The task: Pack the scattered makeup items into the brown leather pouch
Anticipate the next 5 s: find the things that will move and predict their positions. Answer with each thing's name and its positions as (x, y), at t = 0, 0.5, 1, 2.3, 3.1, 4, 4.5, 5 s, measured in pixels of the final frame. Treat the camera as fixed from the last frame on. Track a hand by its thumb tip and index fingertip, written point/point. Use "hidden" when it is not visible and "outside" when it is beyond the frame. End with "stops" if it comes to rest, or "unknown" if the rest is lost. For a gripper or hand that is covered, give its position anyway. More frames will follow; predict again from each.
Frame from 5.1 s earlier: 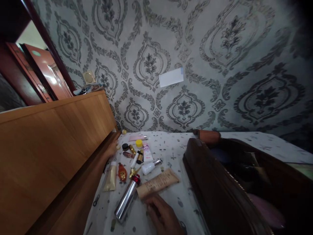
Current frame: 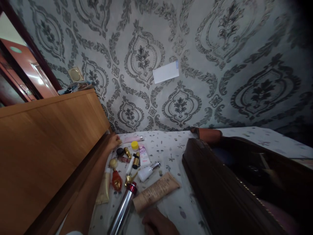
small white jar with yellow lid: (134, 145) (134, 145) (135, 144) (147, 207) (153, 211) (169, 195) (298, 208) (303, 226)
left hand: (120, 142)/(120, 140) (122, 143)/(123, 139) (139, 148)/(139, 143) (157, 225)/(155, 198) (162, 232)/(157, 202) (182, 216)/(166, 177) outside outside

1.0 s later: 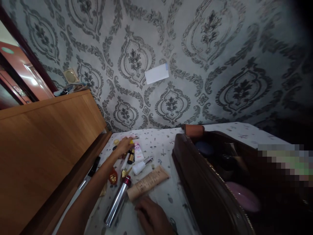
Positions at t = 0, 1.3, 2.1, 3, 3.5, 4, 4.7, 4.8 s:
small white jar with yellow lid: (131, 142) (140, 194) (145, 197) (156, 181) (243, 179) (253, 195) (240, 194) (240, 194)
left hand: (134, 145)/(134, 140) (146, 206)/(146, 186) (150, 211)/(147, 189) (163, 193)/(153, 166) (280, 201)/(267, 168) (262, 203)/(278, 203) (242, 190)/(244, 185) (241, 189)/(243, 184)
right hand: (141, 212)/(135, 215) (150, 190)/(143, 186) (164, 187)/(146, 191) (162, 182)/(143, 192) (161, 184)/(145, 193) (159, 185)/(144, 194) (154, 186)/(142, 199) (153, 186)/(142, 198)

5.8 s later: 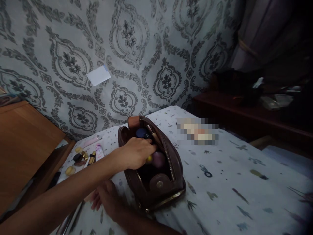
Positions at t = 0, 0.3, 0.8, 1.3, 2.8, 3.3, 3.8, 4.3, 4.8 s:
small white jar with yellow lid: (149, 159) (148, 158) (144, 154) (146, 153) (141, 138) stops
left hand: (147, 155)/(151, 154) (145, 156)/(150, 153) (139, 144)/(144, 141) (148, 157)/(140, 152) (141, 149)/(142, 132) (144, 153)/(143, 142) unknown

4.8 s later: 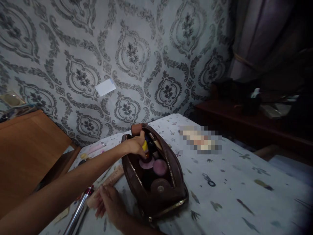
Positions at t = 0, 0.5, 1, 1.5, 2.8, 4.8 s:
left hand: (144, 160)/(145, 137) (142, 156)/(143, 137) (135, 134)/(136, 135) (75, 170)/(76, 177) (63, 199)/(69, 193) (87, 153)/(85, 153)
right hand: (103, 183)/(96, 197) (102, 182)/(95, 197) (98, 187)/(95, 198) (90, 196)/(96, 206) (83, 202)/(92, 204) (91, 195)/(96, 204)

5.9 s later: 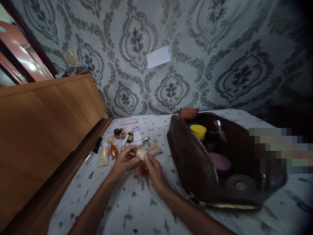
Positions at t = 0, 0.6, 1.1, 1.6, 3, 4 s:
small cream jar with gold lid: (141, 154) (139, 158) (138, 160) (138, 161) (232, 139) hidden
left hand: (139, 158)/(140, 148) (135, 156)/(137, 151) (134, 153)/(138, 153) (135, 153)/(138, 154) (242, 147)/(244, 128) (229, 155)/(229, 154)
right hand: (145, 154)/(140, 161) (137, 161)/(141, 159) (135, 165)/(140, 158) (135, 164)/(139, 158) (137, 161)/(140, 160) (134, 163)/(137, 162)

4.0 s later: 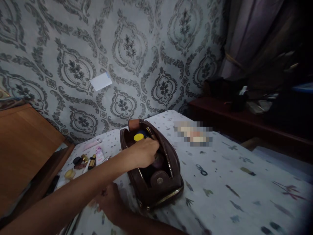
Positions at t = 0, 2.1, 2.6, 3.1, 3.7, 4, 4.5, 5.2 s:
left hand: (152, 154)/(154, 153) (155, 197)/(167, 188) (137, 209)/(146, 195) (98, 179)/(104, 175) (98, 155)/(100, 150) (79, 160)/(83, 155) (65, 173)/(70, 166) (78, 162)/(76, 156)

